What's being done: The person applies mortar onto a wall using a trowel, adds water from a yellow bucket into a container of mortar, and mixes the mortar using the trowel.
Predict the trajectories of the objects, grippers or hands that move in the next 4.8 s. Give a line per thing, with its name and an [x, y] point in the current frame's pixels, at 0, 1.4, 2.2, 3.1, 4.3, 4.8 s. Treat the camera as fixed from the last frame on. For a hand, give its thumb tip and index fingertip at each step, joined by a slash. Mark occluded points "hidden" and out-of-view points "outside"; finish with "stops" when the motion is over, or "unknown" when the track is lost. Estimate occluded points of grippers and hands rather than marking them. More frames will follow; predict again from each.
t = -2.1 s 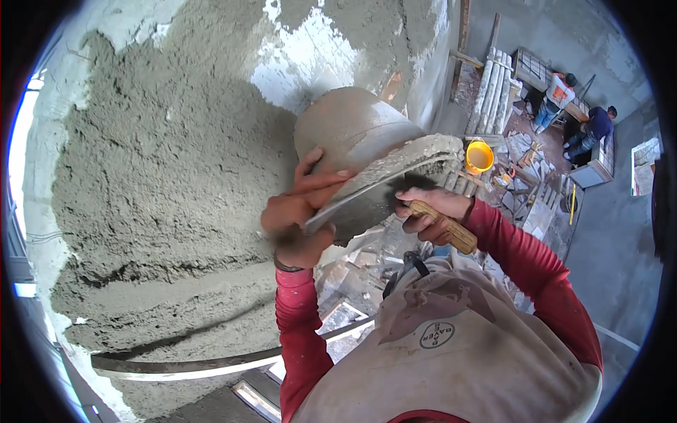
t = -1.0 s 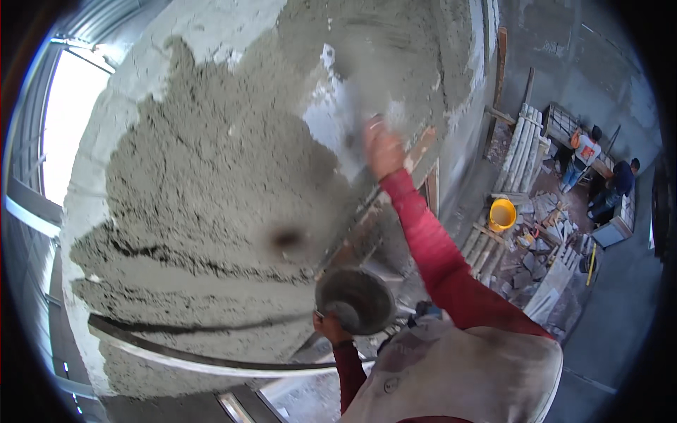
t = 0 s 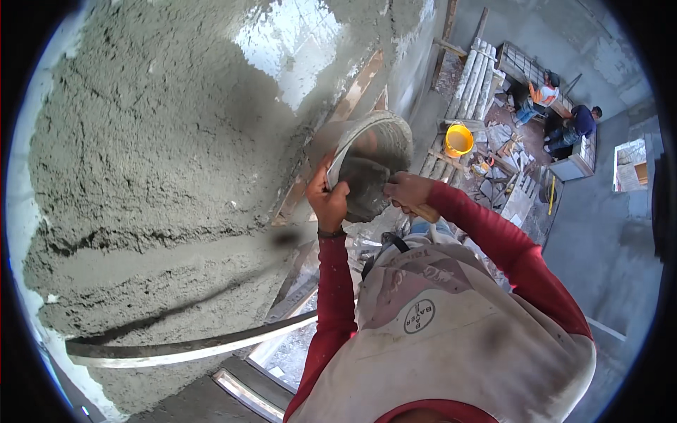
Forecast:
steel trowel with wooden handle: [389, 194] [392, 43] [477, 332] [509, 175] [494, 181] [493, 197]
nearly empty gray mortar bucket: [362, 167] [325, 248] [475, 191] hidden hidden hidden
gray bucket full of mortar: hidden hidden hidden [395, 275] [387, 265] [400, 195]
left hand: [342, 184]/[337, 149] [305, 245]/[306, 244] [461, 199]/[457, 191] [396, 291]/[396, 292] [369, 278]/[373, 275] [399, 199]/[398, 204]
right hand: [386, 182]/[396, 193] [387, 49]/[387, 50] [476, 321]/[468, 325] [500, 173]/[507, 172] [485, 190]/[493, 191] [488, 205]/[493, 207]

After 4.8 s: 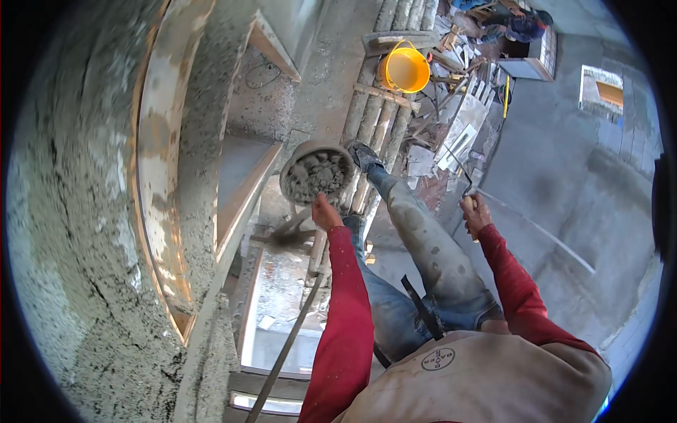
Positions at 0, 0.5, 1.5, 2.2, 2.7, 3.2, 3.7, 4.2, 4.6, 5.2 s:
steel trowel with wooden handle: [467, 185] [453, 156] [403, 127] stops
gray bucket full of mortar: [317, 176] [376, 118] [383, 117] stops
yellow water bucket: [404, 71] [404, 71] [404, 71] [416, 68] [419, 70] [412, 69] [407, 58] stops
left hand: [317, 192]/[317, 195] [385, 118]/[378, 127] [350, 104]/[346, 101] [392, 90]/[391, 88] [402, 90]/[402, 89] [396, 95]/[393, 96] [393, 66]/[387, 65] [393, 64]/[382, 54] [404, 70]/[384, 51] [399, 83]/[407, 74]
right hand: [459, 198]/[464, 193] [455, 178]/[459, 166] [418, 77]/[417, 87] [425, 86]/[418, 83] [428, 92]/[420, 87] [426, 90]/[422, 84] [421, 75]/[414, 76] [417, 49]/[418, 50] [411, 58]/[412, 67] [410, 51]/[409, 50]

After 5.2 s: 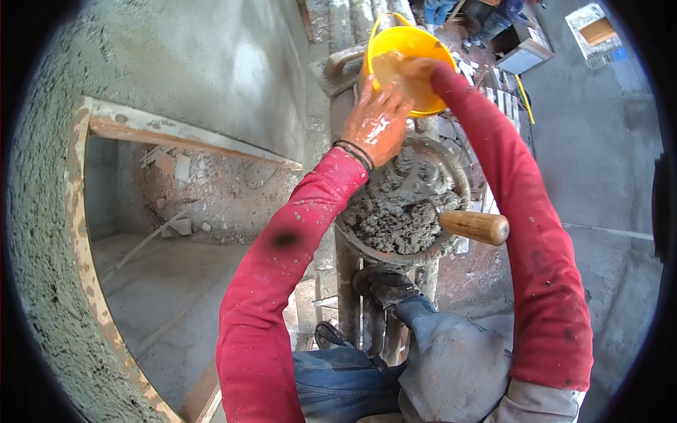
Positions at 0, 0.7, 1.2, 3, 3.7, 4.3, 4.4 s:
steel trowel with wooden handle: [445, 219] [445, 219] [445, 219] [409, 183] stops
gray bucket full of mortar: [402, 201] [402, 201] [402, 201] [390, 201] [385, 210] stops
left hand: [400, 121]/[407, 97] [424, 88]/[421, 63] [343, 118]/[324, 121] [326, 141]/[329, 162] [384, 151]/[387, 151] [363, 149]/[359, 164] [365, 150]/[366, 165]
right hand: [398, 62]/[396, 65] [351, 142]/[334, 111] [505, 173]/[483, 153] [394, 187]/[399, 176] [417, 108]/[400, 117] [407, 69]/[394, 63] [416, 80]/[399, 70]

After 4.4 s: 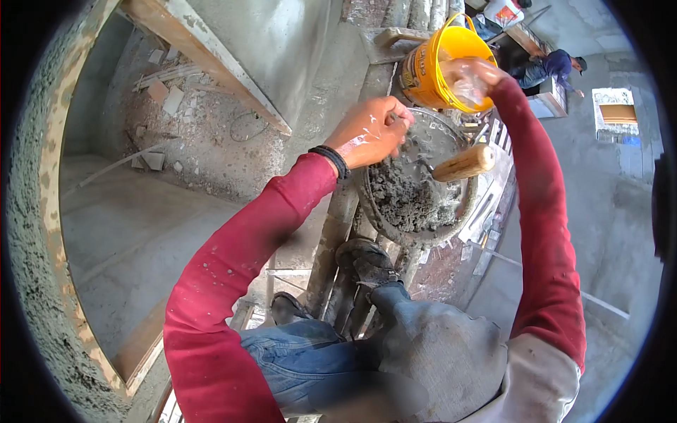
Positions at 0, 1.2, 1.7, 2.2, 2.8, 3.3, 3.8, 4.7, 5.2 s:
steel trowel with wooden handle: [439, 169] [448, 165] [444, 157] [445, 164] [440, 181] [484, 153] [453, 171] [467, 177] [494, 175]
left hand: [415, 115]/[405, 131] [361, 165]/[353, 172] [364, 165]/[354, 173] [357, 161]/[347, 165] [227, 161]/[227, 155] [213, 132]/[208, 133] [197, 154]/[196, 150] [190, 159]/[190, 157] [187, 151]/[188, 146]
right hand: [463, 79]/[450, 65] [470, 142]/[478, 163] [481, 115]/[479, 129] [492, 138]/[485, 133] [479, 153]/[479, 154] [538, 153]/[530, 145] [513, 153]/[508, 155] [527, 173]/[519, 181] [547, 153]/[537, 151]

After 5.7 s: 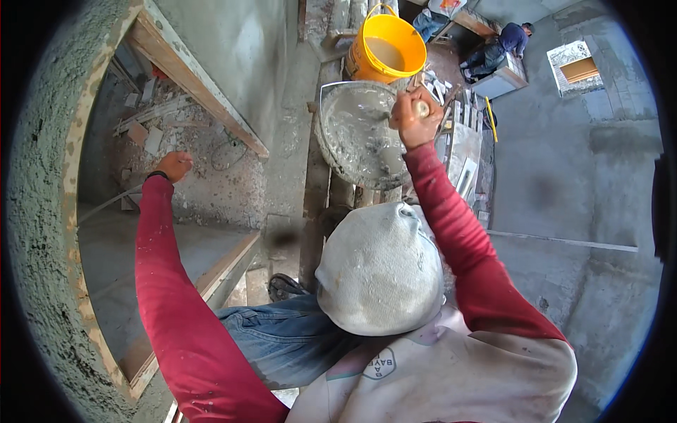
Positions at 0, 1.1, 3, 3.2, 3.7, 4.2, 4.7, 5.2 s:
steel trowel with wooden handle: [400, 116] [384, 135] [391, 149] [396, 136] [405, 110] [371, 114] [364, 92] [373, 107]
left hand: [188, 156]/[189, 155] [180, 159]/[180, 157] [176, 161]/[176, 159] [174, 164]/[175, 161] [169, 165]/[169, 161] [188, 162]/[187, 160] [318, 133]/[327, 144] [317, 139]/[324, 148]
right hand: [416, 89]/[418, 97] [396, 108]/[406, 116] [408, 127]/[409, 132] [425, 106]/[425, 117] [440, 75]/[440, 75] [364, 93]/[372, 99] [375, 68]/[381, 77] [411, 90]/[420, 96]

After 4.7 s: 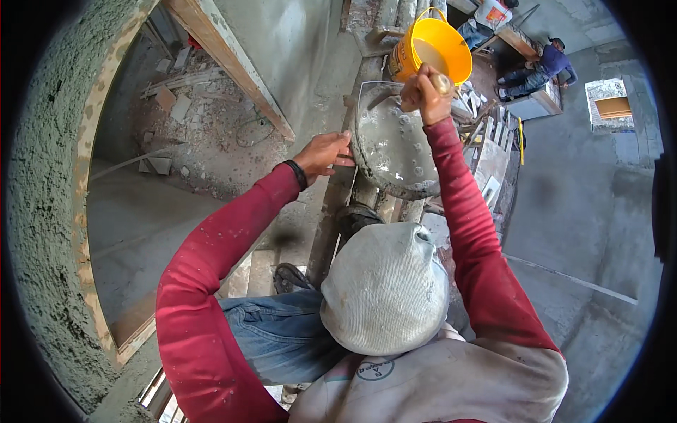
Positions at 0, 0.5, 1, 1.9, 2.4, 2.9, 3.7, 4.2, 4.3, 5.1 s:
steel trowel with wooden handle: [402, 97] [410, 115] [424, 128] [429, 110] [424, 114] [443, 145] [414, 127] [419, 132] [437, 92] [440, 145]
left hand: [348, 130]/[355, 143] [346, 137]/[352, 147] [351, 134]/[355, 145] [354, 133]/[358, 143] [351, 133]/[354, 144] [357, 132]/[361, 141] [351, 147]/[353, 157] [348, 123]/[344, 136] [343, 124]/[339, 138] [349, 123]/[345, 137]
right hand: [417, 75]/[421, 85] [451, 104]/[458, 112] [474, 111]/[478, 123] [452, 69]/[448, 81] [433, 68]/[443, 88] [470, 116]/[474, 119] [424, 103]/[434, 114] [429, 92]/[427, 87] [461, 63]/[458, 63] [499, 117]/[490, 109]

